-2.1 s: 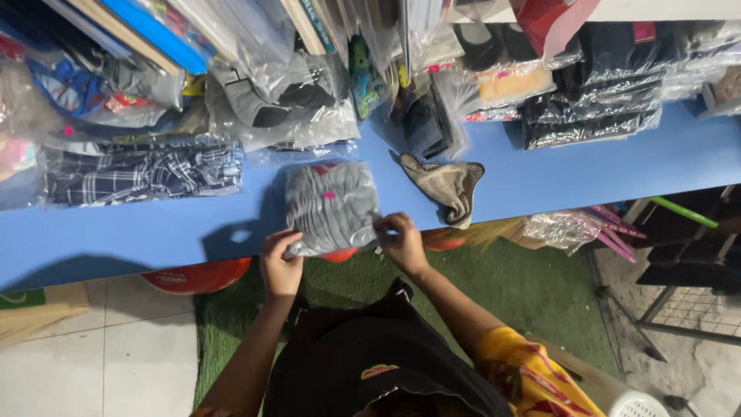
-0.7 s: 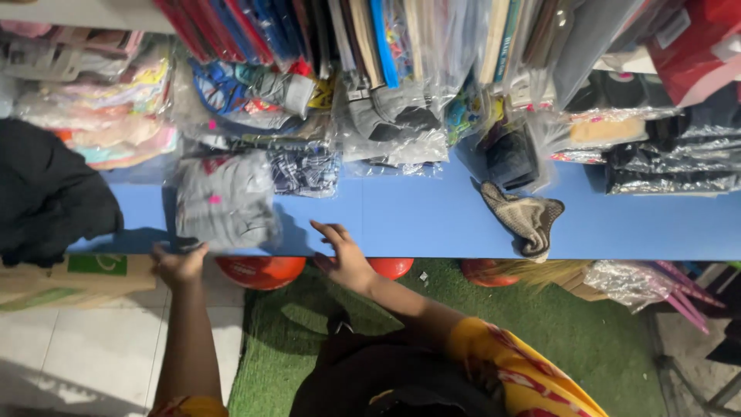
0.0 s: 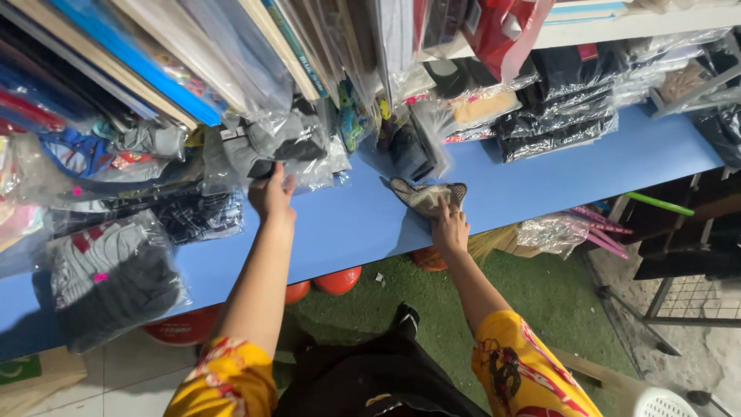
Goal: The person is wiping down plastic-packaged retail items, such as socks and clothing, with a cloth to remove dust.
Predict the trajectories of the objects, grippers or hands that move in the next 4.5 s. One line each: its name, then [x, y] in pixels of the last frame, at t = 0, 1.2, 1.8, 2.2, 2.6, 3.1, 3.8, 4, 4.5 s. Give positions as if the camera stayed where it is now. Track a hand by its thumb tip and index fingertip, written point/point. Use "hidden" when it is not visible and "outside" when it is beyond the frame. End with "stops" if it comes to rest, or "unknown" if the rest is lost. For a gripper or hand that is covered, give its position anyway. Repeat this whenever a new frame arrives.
beige dusting cloth: [430, 199] [369, 212] [258, 267] [299, 283] [321, 272] [357, 291] [366, 205] [393, 199] [451, 158]
bagged grey socks with black heels and toes: [269, 148] [314, 262] [333, 259] [342, 253] [361, 243] [348, 233] [332, 236] [340, 233] [358, 242]
left hand: [279, 163]/[275, 164] [264, 269]/[265, 273] [235, 272]/[261, 260] [258, 260]/[265, 260] [287, 240]/[287, 242] [262, 240]/[258, 240] [311, 298]/[304, 270] [311, 298]/[305, 267] [272, 248]/[281, 233]
right hand: [435, 220]/[441, 194] [364, 207]/[362, 191] [257, 288]/[247, 265] [301, 315]/[279, 294] [316, 296]/[296, 279] [364, 318]/[342, 318] [363, 231]/[359, 204] [393, 222]/[391, 197] [466, 153]/[464, 134]

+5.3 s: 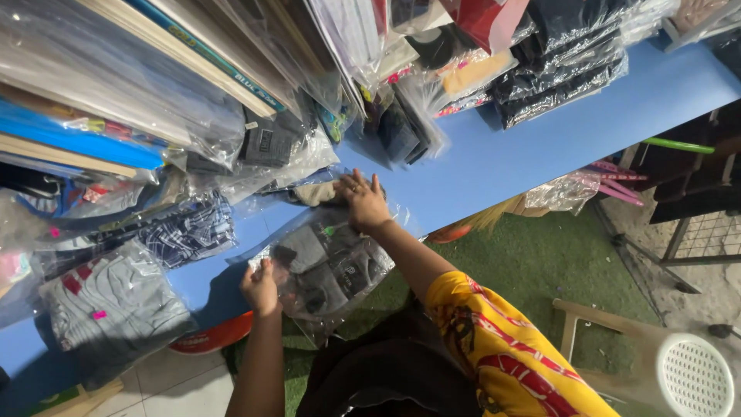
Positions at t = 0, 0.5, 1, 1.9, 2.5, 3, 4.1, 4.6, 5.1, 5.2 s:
beige dusting cloth: [329, 192] [423, 168] [299, 248] [313, 239] [365, 172] [372, 197] [342, 185] [368, 251] [421, 222] [409, 224]
bagged grey socks with black heels and toes: [328, 263] [342, 241] [352, 230] [345, 225] [334, 234] [325, 237] [337, 251] [329, 251] [174, 316] [135, 309]
left hand: [267, 259]/[266, 258] [302, 289]/[306, 273] [265, 218]/[265, 223] [301, 270]/[280, 273] [296, 267]/[285, 269] [289, 268]/[265, 268] [328, 311]/[333, 276] [332, 287]/[348, 271] [113, 330]/[118, 325] [94, 348]/[101, 341]
right hand: [351, 204]/[335, 182] [442, 174]/[436, 154] [309, 283]/[291, 267] [321, 269]/[309, 242] [365, 180]/[358, 158] [392, 216]/[390, 192] [359, 205]/[350, 174] [388, 276]/[362, 272] [435, 230]/[427, 215] [428, 232]/[420, 216]

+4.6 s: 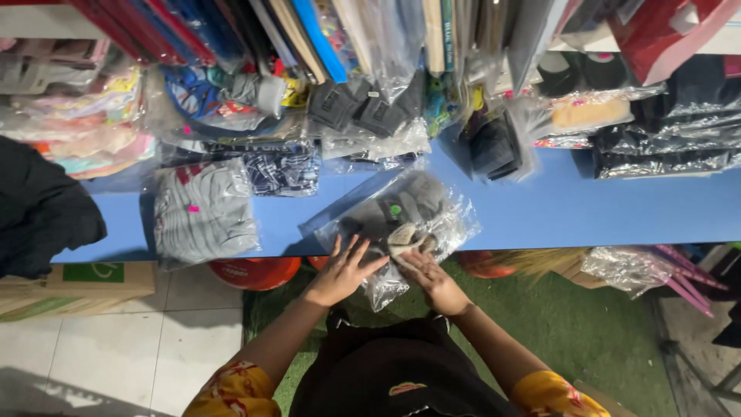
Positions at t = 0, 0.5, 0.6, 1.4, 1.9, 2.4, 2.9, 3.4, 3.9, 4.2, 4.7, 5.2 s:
beige dusting cloth: [412, 244] [475, 235] [462, 233] [458, 232] [470, 238] [497, 208] [378, 172] [354, 174] [430, 162] [349, 193] [373, 170] [391, 230]
bagged grey socks with black heels and toes: [391, 226] [253, 228] [215, 212] [203, 155] stops
bagged dark grey Perseper socks: [361, 110] [361, 110] [361, 110] [361, 110] [368, 86] [385, 207] [390, 209] [393, 211] [379, 205] [383, 205] [422, 200] [414, 200]
left hand: [366, 267]/[387, 256] [177, 227]/[181, 224] [153, 237]/[159, 234] [337, 132]/[298, 121] [348, 97]/[335, 108] [339, 210]/[329, 190] [317, 191]/[323, 191] [318, 189]/[324, 189] [312, 186]/[321, 190] [311, 186]/[319, 185] [339, 241]/[359, 259] [336, 226]/[378, 235]
right hand: [422, 276]/[400, 262] [485, 248]/[484, 231] [478, 247]/[476, 229] [478, 254]/[475, 242] [489, 259]/[488, 244] [513, 230]/[519, 210] [354, 200]/[353, 166] [341, 195]/[344, 163] [425, 198]/[416, 173] [357, 231]/[351, 205] [368, 204]/[355, 178] [401, 262]/[391, 246]

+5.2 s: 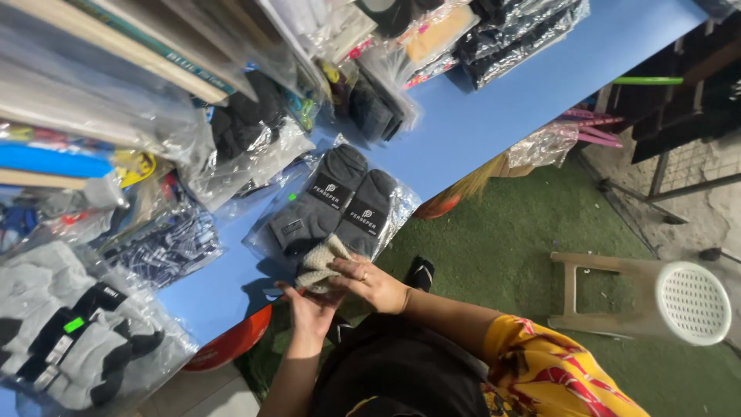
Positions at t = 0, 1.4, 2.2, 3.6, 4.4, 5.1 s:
beige dusting cloth: [322, 264] [443, 172] [302, 184] [395, 238] [265, 262] [308, 237]
bagged dark grey Perseper socks: [333, 217] [304, 208] [324, 229] [313, 229] [316, 249] [313, 245]
left hand: [279, 283]/[324, 264] [262, 231]/[243, 240] [253, 248]/[258, 243] [236, 193]/[241, 195] [308, 310]/[271, 279] [306, 298]/[255, 251]
right hand: [348, 287]/[331, 278] [439, 201]/[445, 186] [313, 205]/[298, 186] [401, 230]/[403, 217] [284, 279]/[245, 267] [329, 258]/[301, 241]

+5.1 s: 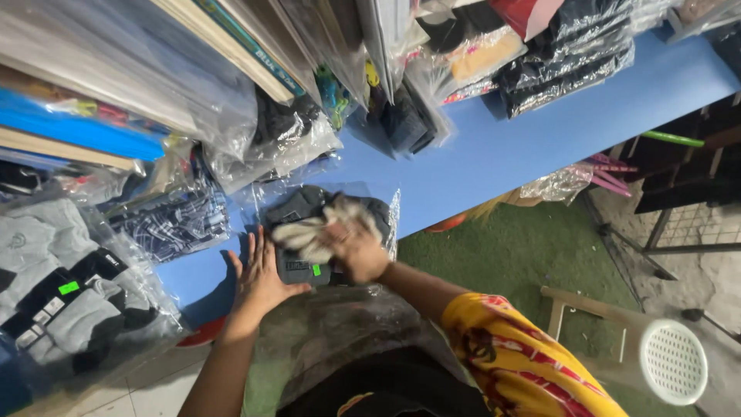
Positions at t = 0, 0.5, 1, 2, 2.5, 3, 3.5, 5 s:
beige dusting cloth: [324, 232] [355, 264] [398, 210] [330, 219] [347, 216] [312, 306] [392, 242] [427, 178]
bagged dark grey Perseper socks: [326, 240] [330, 238] [327, 242] [272, 172] [268, 171] [273, 173] [279, 187] [38, 356]
left hand: [310, 292]/[268, 235] [311, 290]/[266, 230] [301, 257]/[255, 233] [294, 270]/[262, 244] [292, 268]/[259, 242] [305, 303]/[311, 296] [285, 297]/[319, 281] [82, 385]/[65, 400]
right hand: [341, 256]/[317, 234] [369, 273]/[347, 277] [389, 226]/[402, 209] [342, 241]/[334, 226] [366, 246]/[346, 214] [309, 345]/[290, 309] [399, 266]/[389, 254] [419, 173]/[421, 164]

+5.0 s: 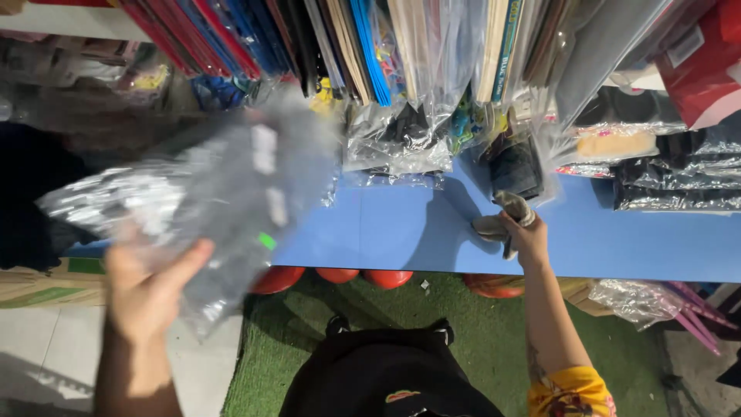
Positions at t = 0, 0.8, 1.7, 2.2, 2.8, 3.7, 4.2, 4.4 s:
beige dusting cloth: [506, 220] [431, 229] [407, 254] [483, 249] [390, 188] [463, 212] [401, 248] [438, 256]
bagged dark grey Perseper socks: [226, 203] [203, 178] [188, 163] stops
bagged white and black socks with blue labels: [396, 131] [396, 131] [388, 114] [404, 165] [398, 234] [406, 239] [425, 221] [431, 218]
left hand: [206, 248]/[191, 253] [219, 240]/[230, 227] [363, 118]/[347, 118] [358, 206]/[350, 189] [353, 265]/[346, 235] [360, 260]/[352, 239] [358, 238]/[359, 230] [381, 252]/[372, 231]
right hand: [501, 213]/[505, 205] [426, 242]/[435, 228] [410, 268]/[409, 253] [499, 254]/[488, 240] [367, 209]/[361, 189] [430, 219]/[447, 195] [383, 283]/[383, 250] [416, 270]/[435, 245]

